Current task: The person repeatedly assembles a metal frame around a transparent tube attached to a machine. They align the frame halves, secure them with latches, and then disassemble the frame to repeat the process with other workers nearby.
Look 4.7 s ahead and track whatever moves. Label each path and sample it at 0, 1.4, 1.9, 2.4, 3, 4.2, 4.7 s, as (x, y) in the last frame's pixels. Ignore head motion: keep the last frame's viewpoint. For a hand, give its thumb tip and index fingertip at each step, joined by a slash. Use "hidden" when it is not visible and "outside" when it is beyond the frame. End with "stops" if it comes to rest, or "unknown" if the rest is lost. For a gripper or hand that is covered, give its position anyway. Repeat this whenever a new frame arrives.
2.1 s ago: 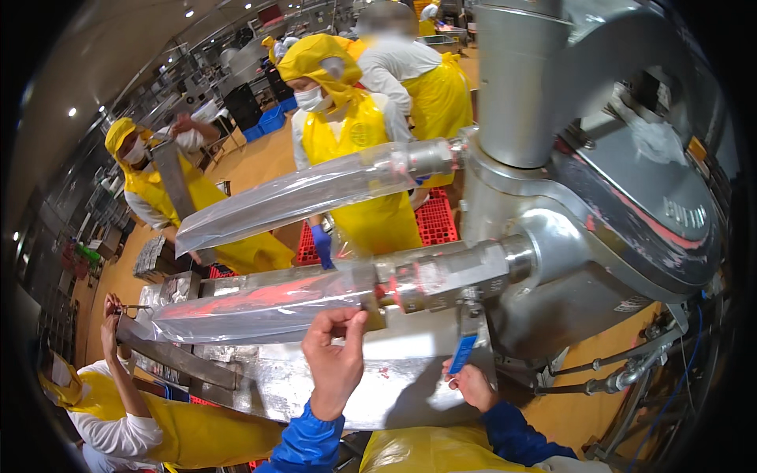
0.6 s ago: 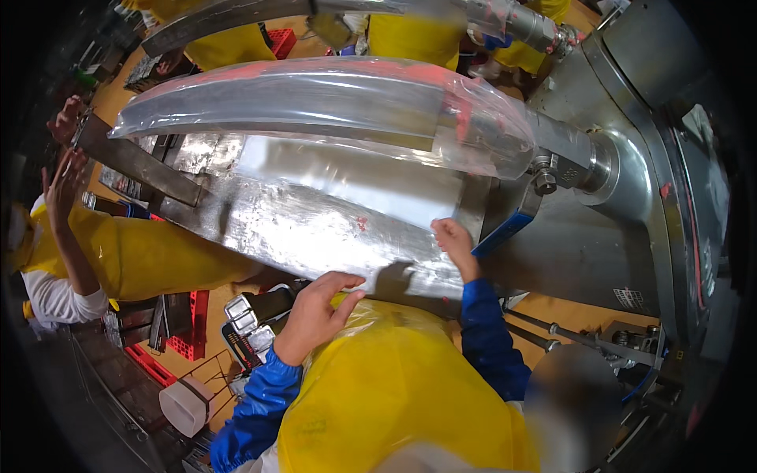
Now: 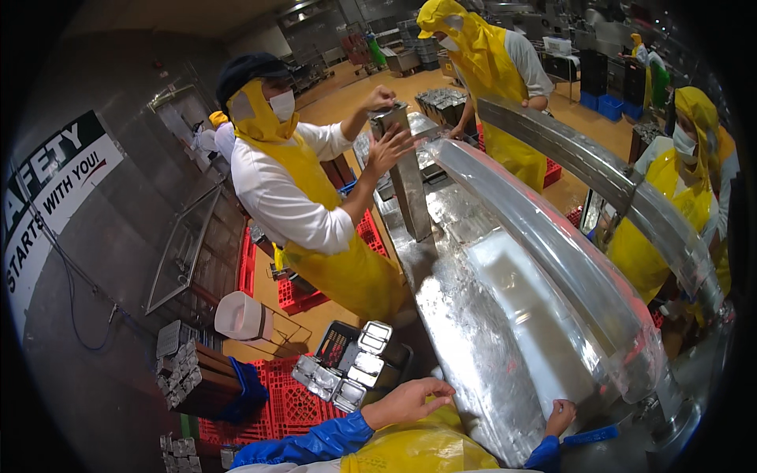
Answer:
clear plastic sleeve bag: (526, 319) (504, 312) (502, 320) (505, 315) (503, 322) (498, 344) (558, 332)
left hand: (448, 401)/(451, 393) (505, 366)/(504, 373) (498, 368)/(487, 360) (495, 378)/(503, 352) (479, 372)/(489, 367) (498, 354)/(486, 357) (557, 349)/(562, 317)
right hand: (556, 403)/(559, 403) (511, 393)/(519, 393) (493, 387)/(502, 390) (512, 387)/(516, 388) (506, 399)/(515, 394) (530, 405)/(518, 406) (613, 430)/(609, 422)

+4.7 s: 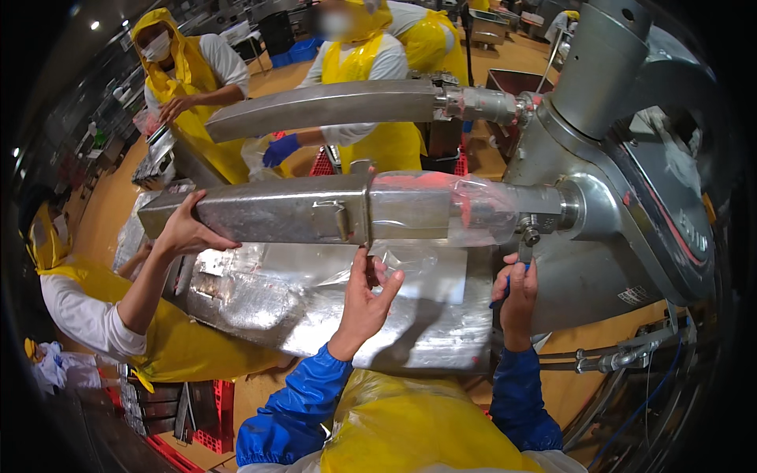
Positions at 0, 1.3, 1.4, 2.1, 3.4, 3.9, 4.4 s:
blue valve lever: (513, 278) (516, 274) (516, 275) (516, 274) (481, 281) (505, 283) (503, 283)
clear plastic sleeve bag: (384, 263) (426, 269) (426, 269) (436, 271) (331, 317) (341, 313) (396, 334)
left hand: (399, 275)/(375, 249) (439, 276)/(416, 252) (437, 279)/(415, 252) (453, 288)/(435, 253) (362, 324)/(357, 305) (377, 317)/(371, 297) (412, 340)/(401, 323)
right hand: (521, 262)/(509, 261) (504, 266)/(504, 262) (504, 267)/(505, 263) (508, 266)/(505, 266) (513, 249)/(507, 245) (511, 259)/(512, 251) (429, 339)/(427, 332)

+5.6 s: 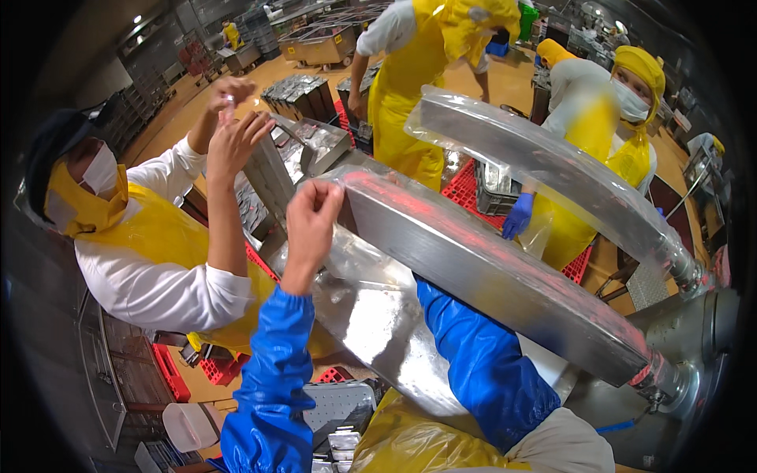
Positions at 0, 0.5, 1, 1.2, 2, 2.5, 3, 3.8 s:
clear plastic sleeve bag: (337, 225) (439, 246) (523, 283) stops
clear plastic sleeve bag: hidden hidden hidden hidden hidden (488, 340) (480, 337) (469, 349)
left hand: (342, 195)/(343, 201) (588, 357)/(585, 349) (639, 385)/(637, 383) (620, 408)/(630, 391) outside outside outside (474, 386)/(481, 384)
right hand: (420, 202)/(404, 202) (545, 296)/(528, 294) (589, 426)/(577, 420) (608, 425)/(600, 410) (614, 416)/(585, 404) (537, 386)/(543, 382) (542, 378)/(543, 377) (500, 413)/(506, 402)

